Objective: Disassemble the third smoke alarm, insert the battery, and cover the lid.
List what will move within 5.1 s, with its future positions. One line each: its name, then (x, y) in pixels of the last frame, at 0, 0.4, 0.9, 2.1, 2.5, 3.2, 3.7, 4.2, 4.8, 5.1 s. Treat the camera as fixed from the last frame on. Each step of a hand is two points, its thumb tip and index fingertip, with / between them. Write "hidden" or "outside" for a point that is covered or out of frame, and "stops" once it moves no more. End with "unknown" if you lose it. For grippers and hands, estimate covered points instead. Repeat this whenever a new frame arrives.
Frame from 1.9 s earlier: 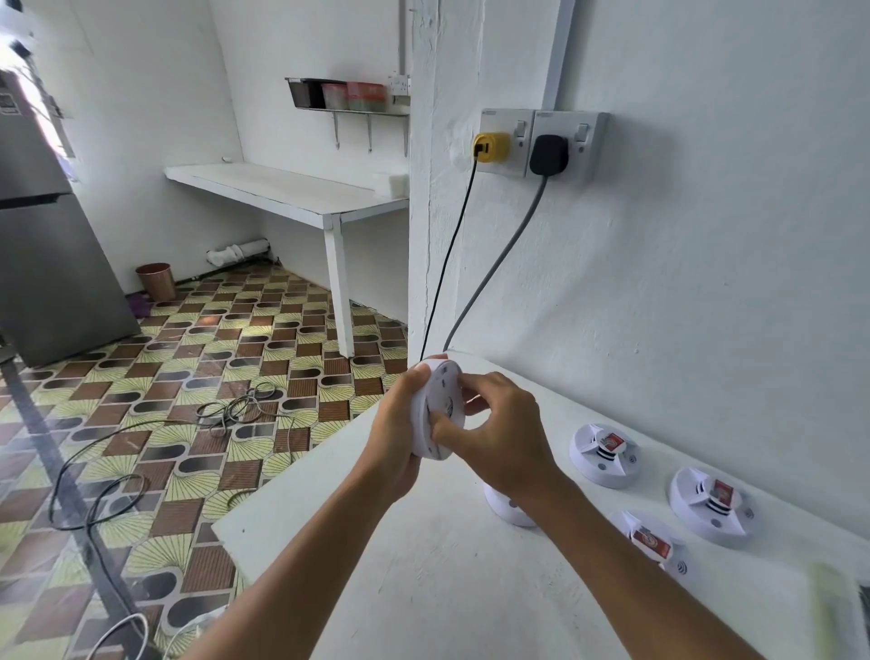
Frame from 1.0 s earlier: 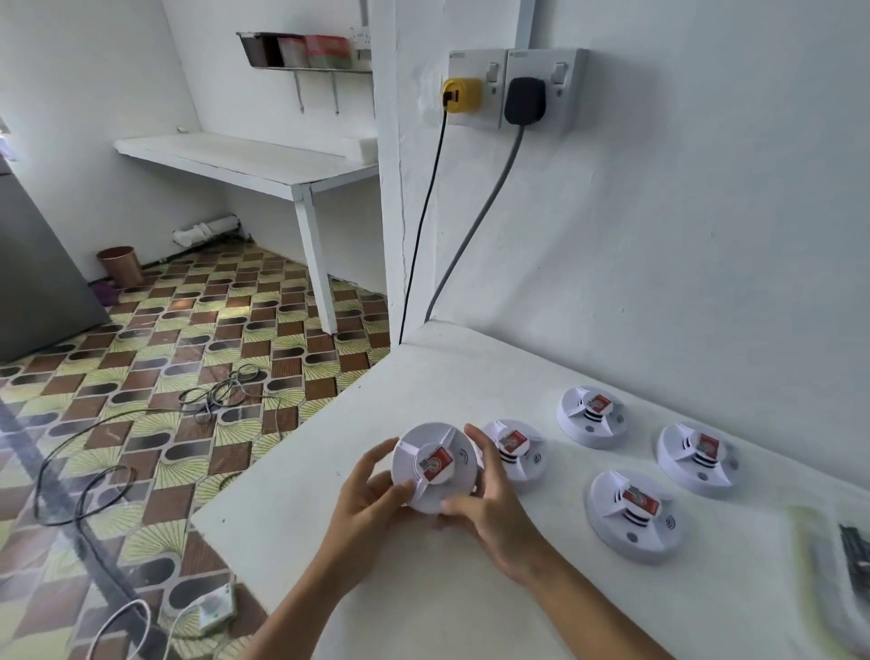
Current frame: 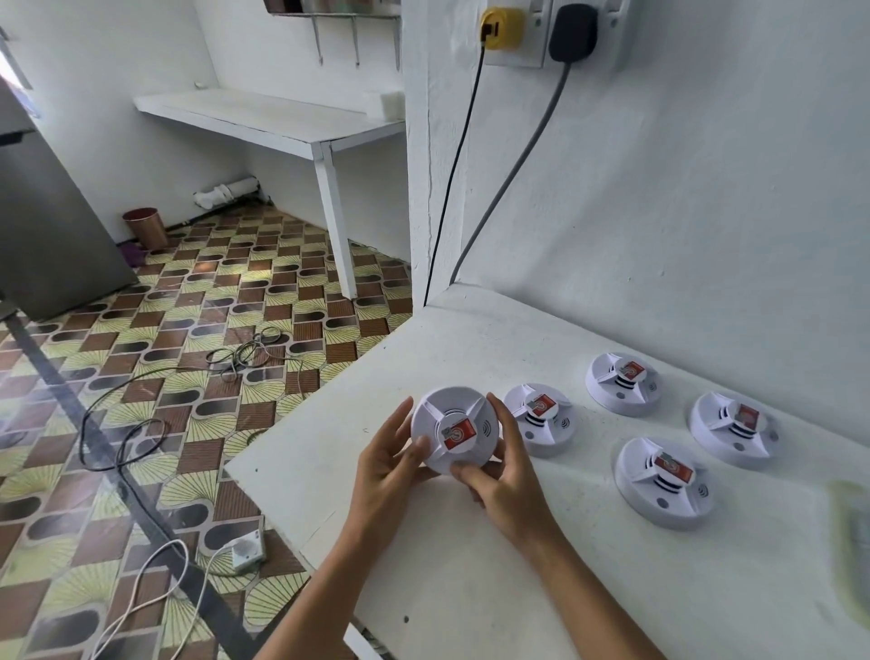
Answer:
left hand: (433, 431)/(416, 397) (427, 437)/(424, 401) (428, 435)/(424, 400) (425, 436)/(426, 402) (429, 437)/(422, 404) (464, 470)/(416, 399) (462, 464)/(415, 401) stops

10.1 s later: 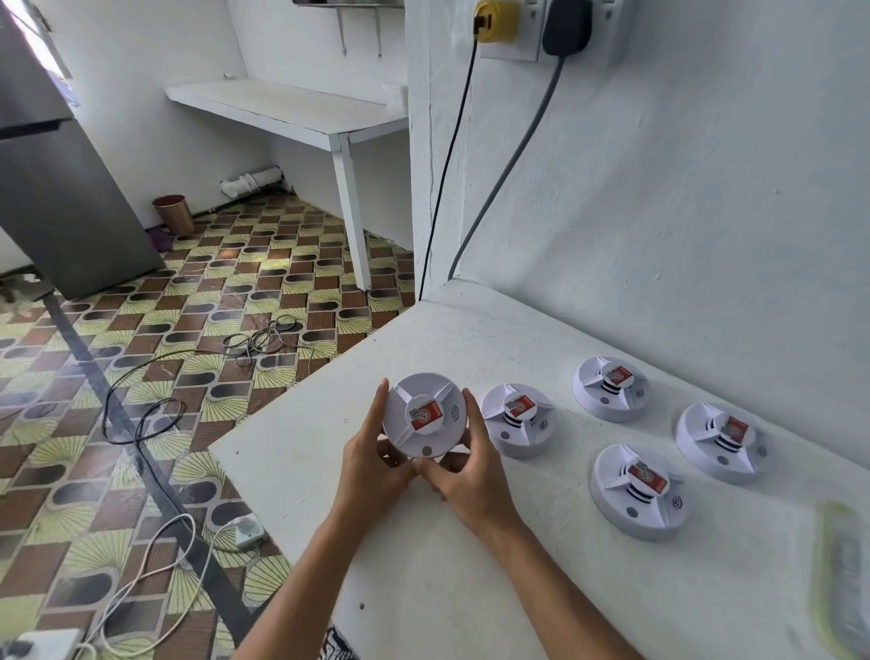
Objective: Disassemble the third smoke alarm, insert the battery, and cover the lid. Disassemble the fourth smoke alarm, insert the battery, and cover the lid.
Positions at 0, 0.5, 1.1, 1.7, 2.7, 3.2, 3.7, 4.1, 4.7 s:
white round smoke alarm: (424, 415) (425, 415) (425, 415) (423, 414) (454, 371) (524, 345) (518, 346) stops
white round smoke alarm: (610, 388) (610, 388) (610, 388) (610, 388) (610, 388) (605, 377) (607, 388) (633, 393) (662, 356)
left hand: (420, 458)/(386, 380) (421, 457)/(387, 380) (422, 458)/(389, 384) (418, 454)/(385, 382) (454, 418)/(453, 309) (512, 376)/(538, 317) (502, 379)/(533, 314) (635, 416)/(654, 363) (680, 318)/(704, 325)
right hand: (413, 458)/(456, 391) (417, 457)/(456, 392) (416, 456)/(458, 391) (419, 459)/(458, 392) (430, 413)/(475, 363) (602, 382)/(609, 355) (592, 397)/(610, 356) (640, 385)/(661, 356) (648, 364)/(697, 345)

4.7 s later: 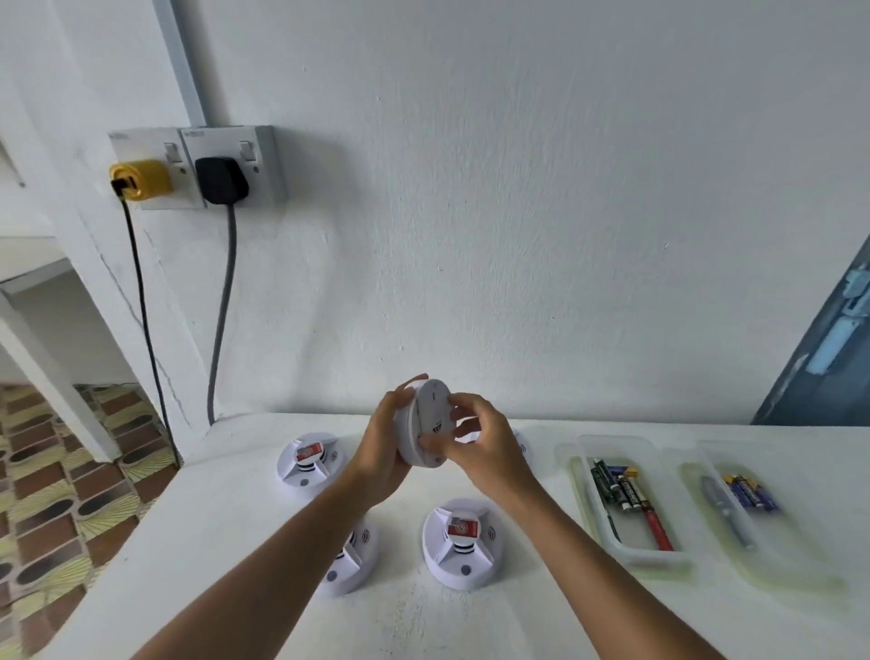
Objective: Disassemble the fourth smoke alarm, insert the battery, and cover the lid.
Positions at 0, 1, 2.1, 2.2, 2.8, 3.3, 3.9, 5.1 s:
white round smoke alarm: (424, 423) (426, 456) (406, 464) (406, 468) (351, 447) (377, 436) (659, 417) (719, 438)
white smoke alarm lid: (434, 420) (438, 454) (417, 463) (418, 465) (414, 448) (417, 471) stops
blue and yellow AA battery: hidden hidden hidden hidden (364, 466) (388, 455) (688, 433) (745, 530)
blue and yellow AA battery: hidden hidden hidden hidden (358, 453) (384, 443) (691, 421) hidden
left hand: (419, 394)/(439, 387) (429, 419)/(450, 428) (395, 423)/(434, 444) (396, 425)/(427, 449) (336, 415)/(366, 422) (356, 403)/(388, 404) (658, 381)/(671, 391) (733, 403)/(729, 408)
right hand: (414, 442)/(443, 401) (420, 495)/(443, 435) (399, 475)/(425, 430) (400, 477)/(426, 435) (395, 446)/(416, 445) (419, 446)/(421, 441) (680, 446)/(676, 428) (739, 494)/(733, 497)

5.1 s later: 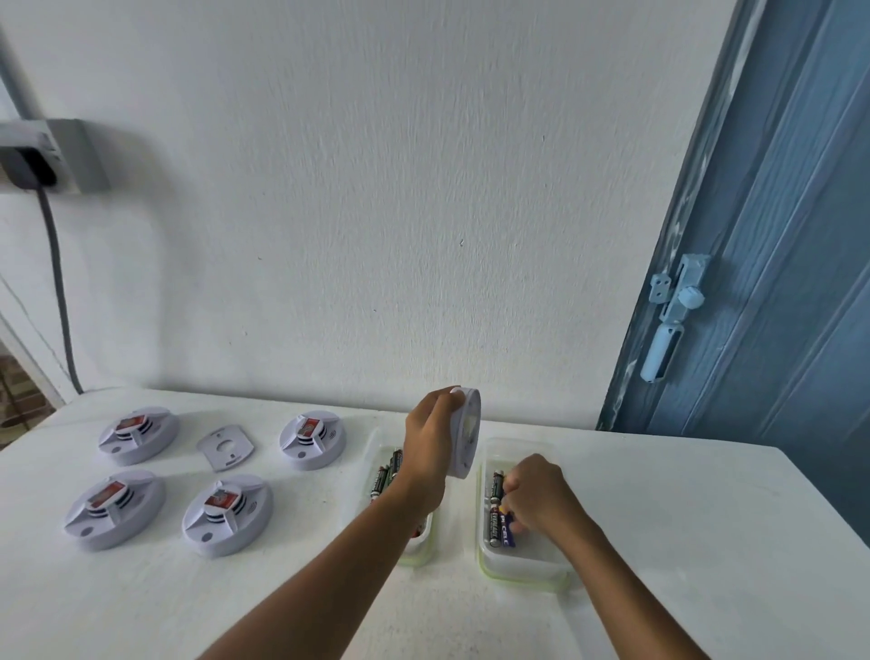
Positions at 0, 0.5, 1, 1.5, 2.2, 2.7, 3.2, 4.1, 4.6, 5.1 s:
white round smoke alarm: (461, 431) (468, 432) (466, 431) (442, 432) (371, 420) (330, 418) (326, 421) (327, 418) (314, 429) (316, 433)
blue and yellow AA battery: hidden (476, 441) (477, 450) (520, 499) (514, 512) (509, 522) stops
black Eveready AA battery: hidden hidden hidden hidden (373, 480) (384, 468) (380, 435) (313, 437) (314, 447) (315, 450)
left hand: (460, 397)/(475, 403) (452, 397)/(485, 409) (457, 394)/(475, 412) (428, 396)/(448, 410) (357, 386)/(378, 397) (312, 382)/(341, 389) (309, 385)/(333, 395) (299, 384)/(342, 393) (297, 394)/(319, 402) (299, 400)/(322, 409)
right hand: (513, 492)/(507, 495) (480, 455)/(478, 429) (478, 458)/(474, 430) (510, 463)/(506, 464) (448, 445)/(436, 438) (404, 465)/(385, 451) (375, 454)/(381, 438) (350, 467)/(330, 408) (397, 475)/(379, 449) (381, 472)/(376, 456)

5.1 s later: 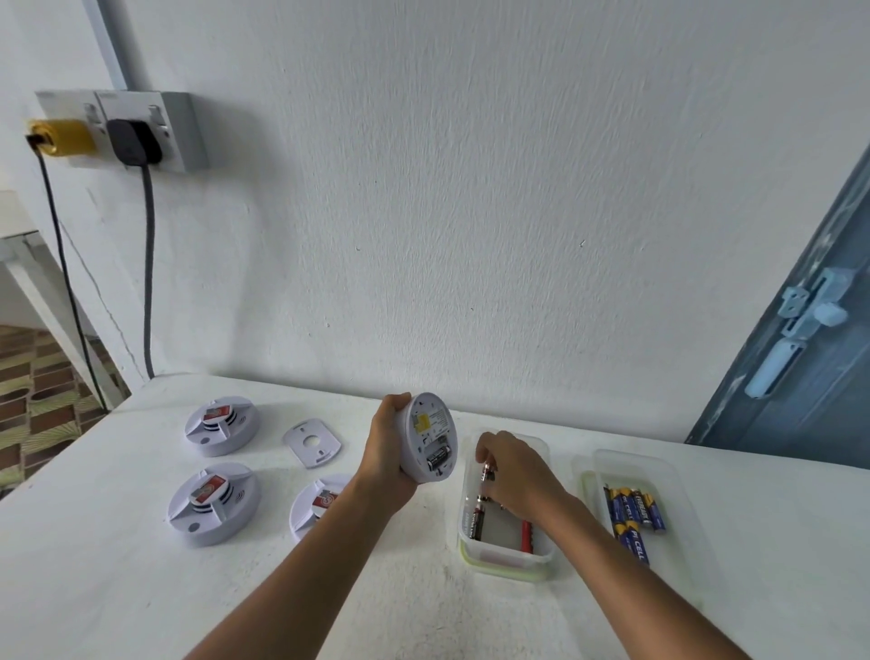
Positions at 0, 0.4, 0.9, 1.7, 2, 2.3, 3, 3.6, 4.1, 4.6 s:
white round smoke alarm: (428, 437) (432, 434) (442, 430) (437, 429) (435, 430) (435, 432) (409, 446) (241, 441) (178, 452) (186, 443)
white smoke alarm lid: (313, 442) (313, 442) (313, 442) (313, 442) (313, 442) (313, 442) (313, 442) (313, 442) (282, 434) (207, 436)
black Eveready AA battery: (438, 457) (443, 454) (451, 452) (441, 456) (438, 458) (442, 461) (411, 474) (255, 456) (185, 468) hidden
black Eveready AA battery: (487, 475) (454, 432) (451, 437) (439, 440) (438, 441) (438, 445) (412, 457) (254, 444) (190, 456) hidden
left hand: (410, 401)/(433, 412) (412, 396)/(441, 407) (421, 392)/(457, 402) (415, 386)/(461, 400) (413, 387)/(459, 401) (414, 389)/(463, 403) (390, 405)/(433, 416) (216, 406)/(257, 410) (156, 419)/(205, 416) (169, 406)/(211, 410)
right hand: (484, 479)/(479, 463) (464, 431)/(469, 414) (429, 443)/(464, 401) (446, 447)/(447, 390) (446, 453)/(445, 391) (453, 435)/(446, 393) (422, 470)/(418, 407) (319, 423)/(320, 409) (270, 454)/(286, 436) (194, 448)/(199, 410)

